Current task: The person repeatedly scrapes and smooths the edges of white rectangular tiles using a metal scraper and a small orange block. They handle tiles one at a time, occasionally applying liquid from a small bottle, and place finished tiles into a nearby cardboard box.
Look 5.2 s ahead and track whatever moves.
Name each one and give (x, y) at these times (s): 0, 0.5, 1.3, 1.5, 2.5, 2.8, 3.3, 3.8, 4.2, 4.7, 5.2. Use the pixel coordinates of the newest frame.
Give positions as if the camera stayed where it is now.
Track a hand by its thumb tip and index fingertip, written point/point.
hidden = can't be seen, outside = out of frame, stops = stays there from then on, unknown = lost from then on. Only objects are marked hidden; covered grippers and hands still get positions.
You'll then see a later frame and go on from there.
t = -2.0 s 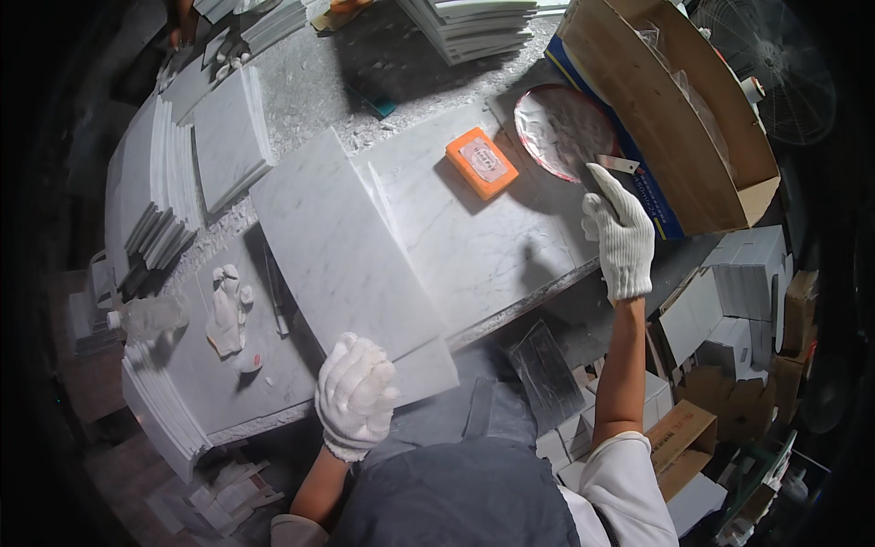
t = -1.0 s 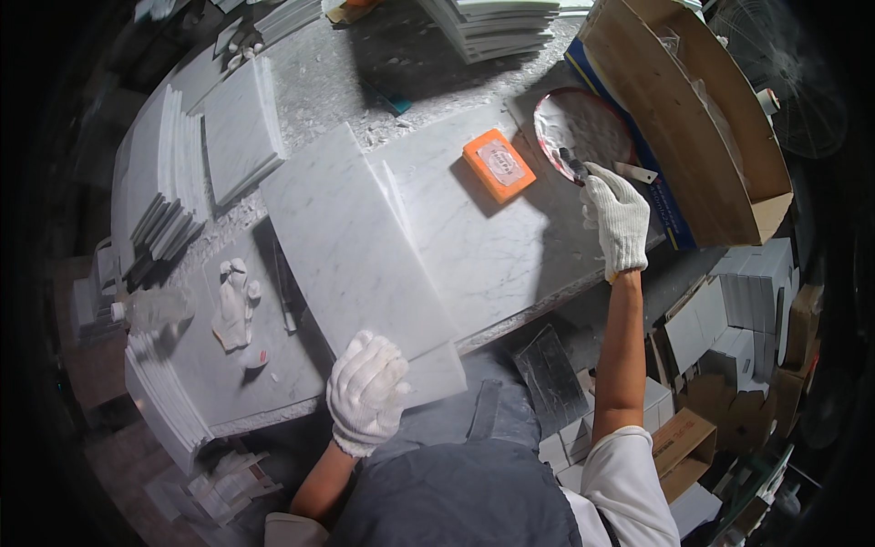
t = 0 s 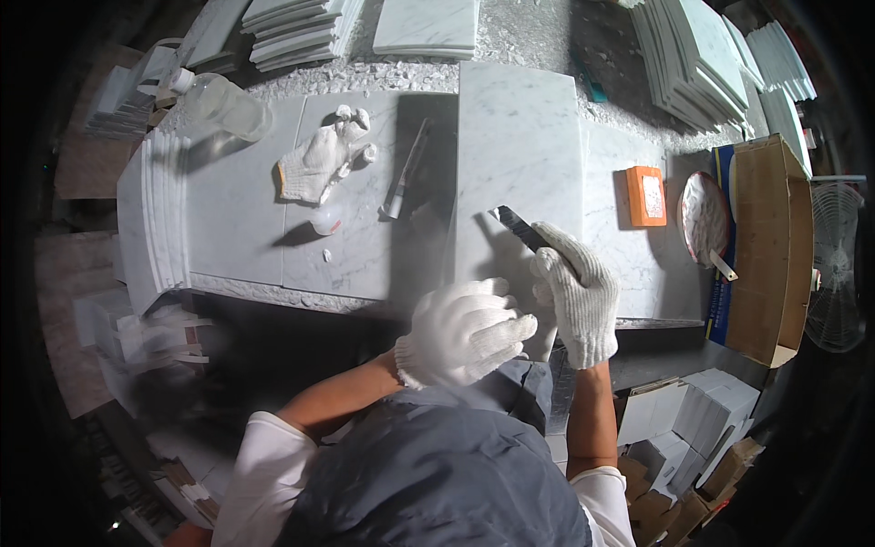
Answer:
flat metal scraper blade: (521, 228) (557, 236) (535, 234) (506, 220) (522, 194) (546, 224) (538, 239) stops
small translucent squeeze bottle: (324, 222) (324, 222) (324, 222) (324, 222) (331, 219) (346, 219) (419, 216) (428, 237) (438, 236) stops
left hand: (510, 344)/(532, 326) (513, 343)/(528, 327) (351, 271)/(305, 253) (350, 249)/(297, 235) (345, 224)/(319, 223) (354, 232)/(337, 214) (414, 230)/(404, 191) (414, 244)/(401, 208) (419, 246)/(406, 211) stops
right hand: (543, 252)/(546, 228) (578, 270)/(583, 227) (550, 261)/(555, 221) (530, 243)/(523, 208) (544, 236)/(532, 187) (549, 289)/(561, 226) (542, 292)/(549, 238) (541, 298)/(554, 240) (541, 295)/(561, 236) (541, 290)/(560, 238) (537, 289)/(556, 239)

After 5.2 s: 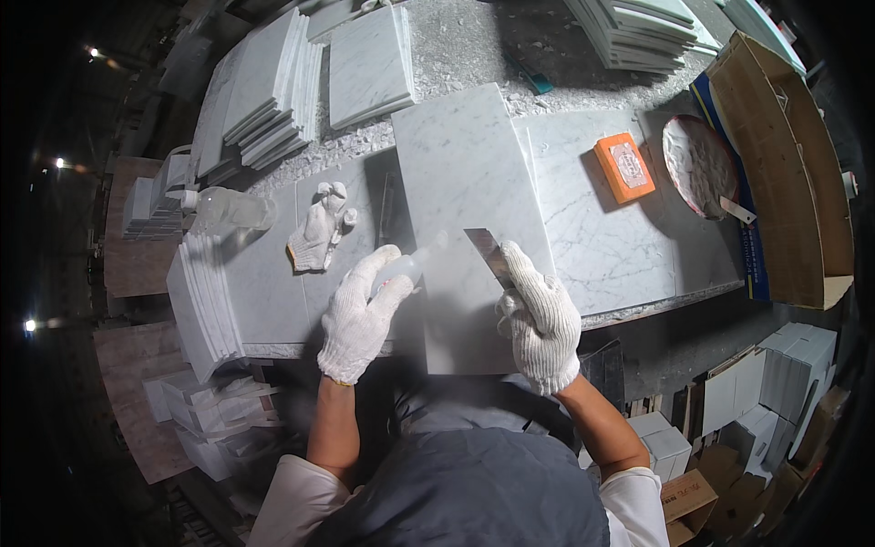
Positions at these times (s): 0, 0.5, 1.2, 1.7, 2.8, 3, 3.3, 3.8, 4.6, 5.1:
flat metal scraper blade: (488, 254) (488, 254) (492, 255) (490, 253) (695, 213) (694, 194) (685, 187) (684, 187) (485, 242) (484, 239)
small translucent squeeze bottle: (403, 269) (404, 269) (405, 268) (405, 269) (311, 290) stops
left hand: (401, 282)/(391, 256) (401, 280)/(391, 256) (403, 281)/(392, 256) (401, 281)/(392, 254) (334, 284)/(317, 279) (333, 291)/(311, 282) (343, 328)/(302, 317) (412, 323)/(378, 302) (458, 323)/(445, 304) (460, 325)/(450, 307)
right hand: (512, 300)/(505, 247) (511, 302)/(505, 249) (508, 304)/(504, 250) (511, 305)/(505, 249) (693, 244)/(704, 217) (702, 222)/(706, 200) (698, 207)/(698, 186) (695, 204)/(694, 183) (510, 260)/(506, 232) (510, 257)/(496, 229)

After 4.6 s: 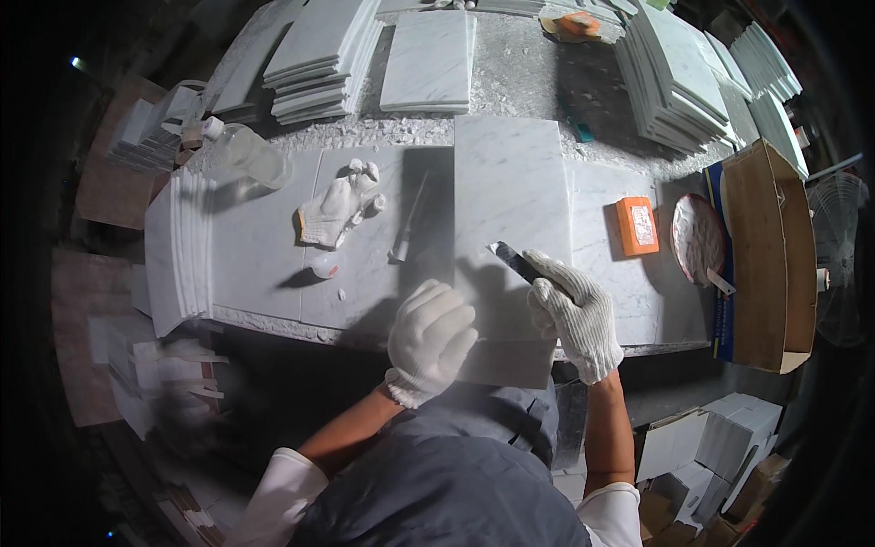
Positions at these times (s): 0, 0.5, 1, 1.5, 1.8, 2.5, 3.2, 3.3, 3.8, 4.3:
flat metal scraper blade: (515, 261) (513, 258) (595, 259) (633, 289) (636, 279) (571, 255) (501, 239) (499, 234) (490, 231) (483, 225)
left hand: (476, 331)/(467, 311) (476, 333)/(472, 314) (476, 315)/(466, 276) (485, 286)/(487, 231) (514, 342)/(527, 291) (423, 238)/(392, 197) (488, 361)/(484, 325) (488, 360)/(482, 326) stops
right hand: (538, 282)/(534, 257) (535, 279)/(526, 251) (599, 301)/(606, 261) (639, 315)/(637, 291) (644, 309)/(632, 279) (576, 293)/(583, 254) (518, 271)/(511, 230) (518, 271)/(512, 229) (518, 262)/(502, 222) (515, 251)/(495, 216)

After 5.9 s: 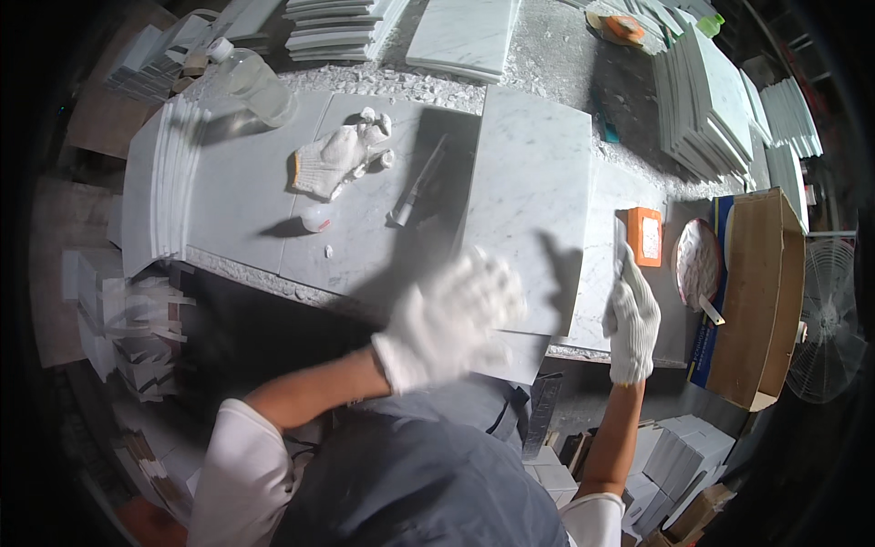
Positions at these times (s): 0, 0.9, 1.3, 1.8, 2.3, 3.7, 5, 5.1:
flat metal scraper blade: (621, 246) (631, 285) (631, 283) (627, 260) (592, 293) (620, 267) (606, 324) (596, 326)
left hand: (431, 279)/(475, 243) (540, 120)/(553, 99) (520, 359)/(552, 351) (539, 206)/(549, 153) (524, 411)/(552, 349) (477, 359)/(483, 344) (545, 400)/(544, 371) (558, 399)/(556, 354)
right hand: (614, 282)/(619, 252) (614, 304)/(636, 288) (617, 302)/(623, 286) (610, 289)/(635, 269) (578, 328)/(598, 291) (600, 287)/(626, 272) (590, 358)/(606, 326) (577, 365)/(595, 329)

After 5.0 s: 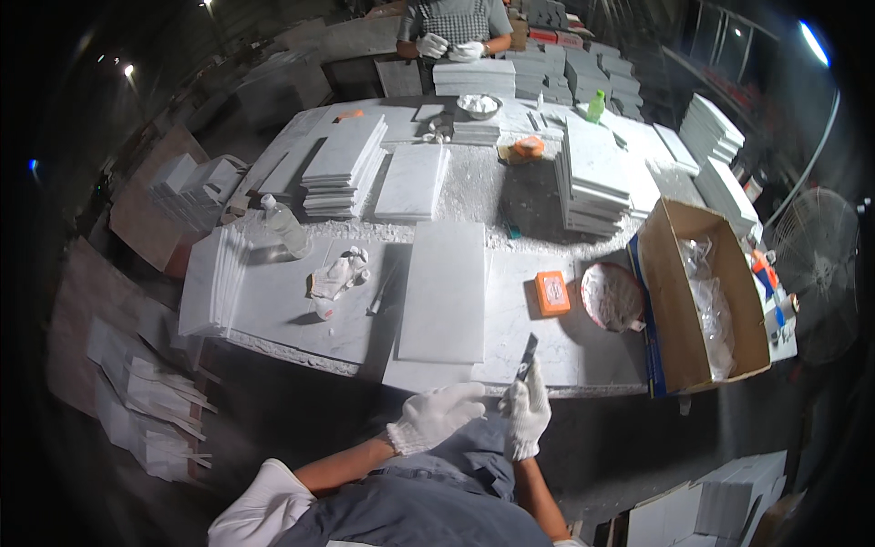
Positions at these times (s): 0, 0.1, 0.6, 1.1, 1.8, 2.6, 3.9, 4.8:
flat metal scraper blade: (526, 357) (513, 356) (443, 345) (424, 333) (401, 330) (450, 290) (449, 303) (418, 300)
left hand: (477, 410)/(478, 394) (486, 407)/(485, 381) (440, 377)/(438, 380) (419, 357)/(422, 353) (406, 339)/(411, 335) (444, 316)/(447, 314) (444, 322)/(450, 323) (420, 325)/(429, 327)
right hand: (518, 383)/(532, 361) (504, 386)/(518, 362) (435, 376)/(449, 351) (430, 370)/(441, 343) (510, 346)/(499, 350) (477, 333)/(470, 332) (506, 297)/(503, 278) (460, 317)/(457, 309)

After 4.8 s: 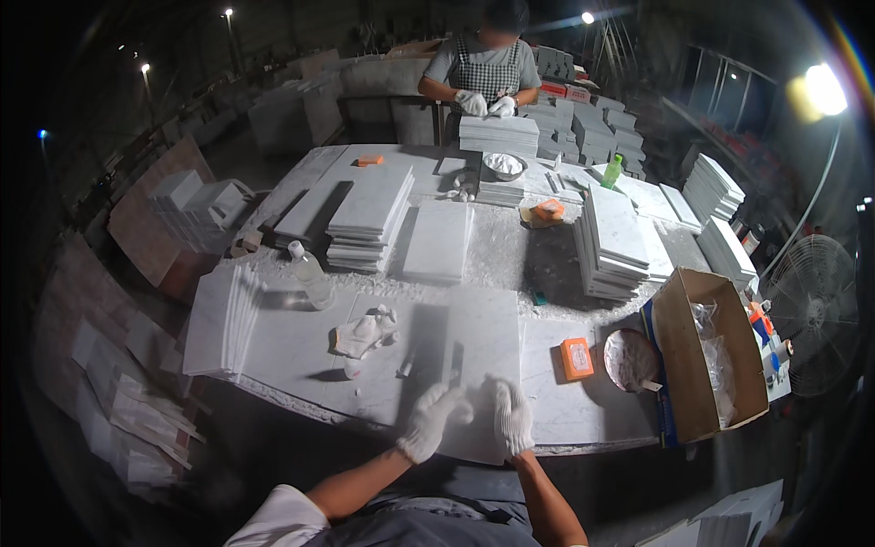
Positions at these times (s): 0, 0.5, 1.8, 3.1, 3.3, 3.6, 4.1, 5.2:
flat metal scraper blade: (455, 366) (413, 403) (407, 383) (461, 404) (474, 391) (469, 400) (471, 400) (477, 392)
flat metal scraper blade: (649, 384) (649, 384) (649, 384) (648, 374) (535, 391) (480, 385) (481, 386) (460, 401)
left hand: (458, 392)/(465, 392) (421, 419)/(428, 415) (412, 408)/(415, 408) (460, 416)/(458, 413) (464, 414)/(462, 413) (466, 414)/(466, 417) stops
right hand: (498, 384)/(491, 375) (443, 392)/(457, 351) (423, 448)/(423, 415) (657, 386)/(658, 379) (557, 399)/(558, 388) (494, 406)/(492, 389) (489, 409)/(485, 388) (487, 413)/(482, 406)

